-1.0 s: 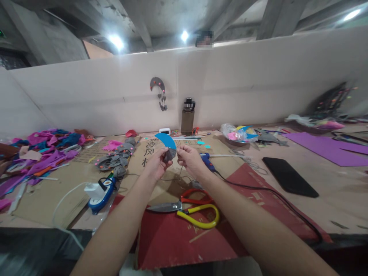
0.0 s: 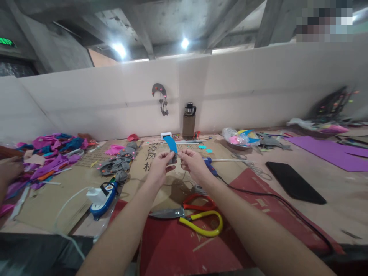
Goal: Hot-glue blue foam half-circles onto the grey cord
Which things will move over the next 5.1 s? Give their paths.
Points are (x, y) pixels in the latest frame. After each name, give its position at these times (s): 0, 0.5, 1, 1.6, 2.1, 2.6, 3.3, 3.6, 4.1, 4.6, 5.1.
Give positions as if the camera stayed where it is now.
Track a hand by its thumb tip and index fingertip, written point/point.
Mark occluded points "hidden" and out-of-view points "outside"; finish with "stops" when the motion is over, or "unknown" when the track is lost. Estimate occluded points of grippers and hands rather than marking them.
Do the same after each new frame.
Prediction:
blue foam crescent partly wrapped in grey cord: (171, 145) (178, 147) (181, 147) (181, 147) (154, 136) (172, 145) (173, 146) (175, 146) stops
blue hot glue gun: (209, 165) (209, 165) (209, 165) (209, 165) (209, 165) (202, 160) (197, 149) (195, 151) stops
left hand: (174, 153)/(172, 155) (180, 159)/(177, 155) (177, 155)/(174, 155) (173, 151)/(171, 151) (149, 143)/(148, 142) (165, 148)/(164, 149) (171, 152)/(168, 151) (173, 151)/(169, 152) (174, 152)/(171, 152) (175, 152)/(171, 153) (172, 151)/(169, 151)
right hand: (178, 153)/(180, 156) (178, 154)/(178, 158) (181, 154)/(181, 156) (181, 156)/(181, 156) (196, 170)/(195, 176) (203, 166)/(206, 164) (197, 161)/(195, 157) (195, 162)/(194, 158) (194, 164)/(193, 160) (194, 164)/(192, 157) (195, 163)/(194, 155)

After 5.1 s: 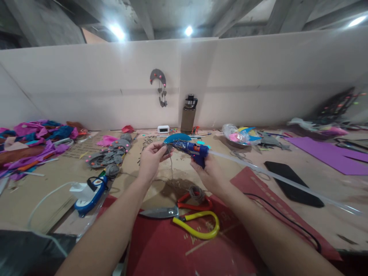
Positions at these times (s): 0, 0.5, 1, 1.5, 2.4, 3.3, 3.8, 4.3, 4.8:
blue hot glue gun: (194, 150) (195, 150) (196, 150) (198, 148) (211, 166) stops
right hand: (192, 160)/(191, 152) (193, 160)/(192, 149) (194, 159)/(194, 149) (194, 158)/(195, 156) (169, 150)/(169, 152) (178, 147)/(177, 149) stops

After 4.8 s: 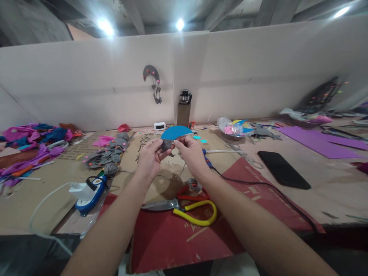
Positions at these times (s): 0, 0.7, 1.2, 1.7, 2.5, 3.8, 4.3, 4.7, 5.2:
blue foam crescent partly wrapped in grey cord: (173, 134) (173, 134) (175, 135) (165, 138) (169, 141) (164, 138) (154, 134) stops
blue hot glue gun: (206, 158) (206, 158) (206, 158) (206, 158) (206, 158) (206, 158) (206, 158) (200, 150) (192, 140)
left hand: (163, 141)/(163, 141) (166, 142)/(166, 142) (177, 148)/(169, 143) unknown
right hand: (175, 140)/(175, 144) (174, 141)/(176, 144) (174, 142)/(177, 145) (175, 145)/(175, 145) (181, 143)/(179, 146) (180, 144)/(180, 145) (196, 147)/(197, 148) unknown

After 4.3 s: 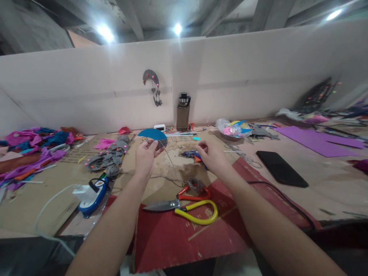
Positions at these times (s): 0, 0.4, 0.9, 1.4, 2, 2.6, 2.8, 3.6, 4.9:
blue foam crescent partly wrapped in grey cord: (155, 136) (155, 135) (156, 137) (158, 138) (158, 136) (157, 136) (156, 135) (161, 137) (166, 137)
blue hot glue gun: (193, 155) (192, 149) (192, 141) (188, 144) (189, 144) (192, 141) (196, 138) (208, 147) (208, 147)
left hand: (158, 140)/(155, 142) (158, 140)/(156, 141) (159, 141)/(157, 143) (162, 142)/(159, 144) (162, 141)/(158, 144) (160, 141)/(158, 143) (159, 140)/(156, 142) (164, 142)/(162, 144) (168, 143)/(164, 143)

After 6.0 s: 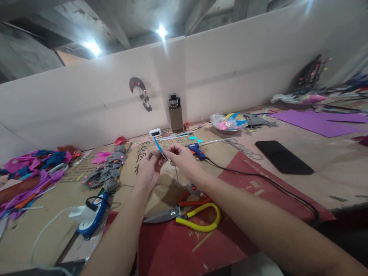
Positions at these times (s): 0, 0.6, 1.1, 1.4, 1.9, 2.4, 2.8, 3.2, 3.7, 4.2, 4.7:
blue foam crescent partly wrapped in grey cord: (159, 148) (167, 141) (168, 142) (169, 143) (168, 143) (168, 143) (167, 143) (168, 143) (168, 143) (171, 143) (165, 149)
left hand: (160, 151)/(160, 152) (163, 152)/(161, 151) (161, 151)/(159, 152) (161, 151)/(159, 151) (160, 151)/(157, 151) (159, 152)/(158, 152) (159, 152)/(161, 150) (159, 152)/(159, 152) (160, 151)/(161, 151) (162, 152)/(159, 152) (169, 157)/(165, 154)
right hand: (163, 152)/(167, 154) (168, 153)/(168, 154) (172, 149)/(172, 151) (172, 149)/(173, 151) (173, 147)/(174, 150) (172, 148)/(173, 153) (169, 149)/(172, 152) (170, 149)/(174, 152) (171, 148)/(174, 152) (174, 145)/(176, 149) (169, 155)/(168, 156)

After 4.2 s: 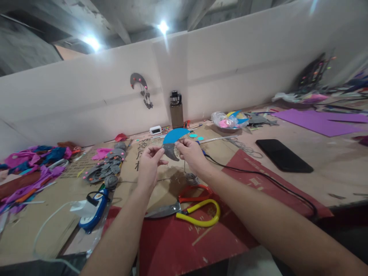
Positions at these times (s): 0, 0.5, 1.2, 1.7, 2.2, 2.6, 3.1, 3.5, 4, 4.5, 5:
blue foam crescent partly wrapped in grey cord: (172, 140) (166, 145) (159, 145) (159, 145) (157, 145) (159, 146) (162, 143) (162, 143) (132, 139) (133, 139) (148, 141)
blue hot glue gun: (200, 148) (200, 148) (200, 148) (200, 148) (200, 148) (200, 148) (200, 148) (200, 148) (200, 148) (200, 148) (190, 144)
left hand: (163, 149)/(160, 149) (170, 154)/(166, 151) (168, 151)/(164, 152) (167, 151)/(162, 152) (166, 151)/(160, 153) (167, 151)/(162, 154) (164, 150)/(161, 150) (165, 150)/(162, 149) (136, 144)/(133, 146) (137, 143)/(134, 145) (153, 146)/(151, 148)
right hand: (175, 142)/(177, 146) (170, 151)/(168, 153) (171, 151)/(172, 149) (171, 151)/(172, 145) (171, 151)/(171, 151) (173, 150)/(173, 151) (173, 149)/(174, 152) (173, 149)/(174, 152) (171, 155)/(172, 158) (190, 140)/(193, 145) (192, 150)/(194, 149)

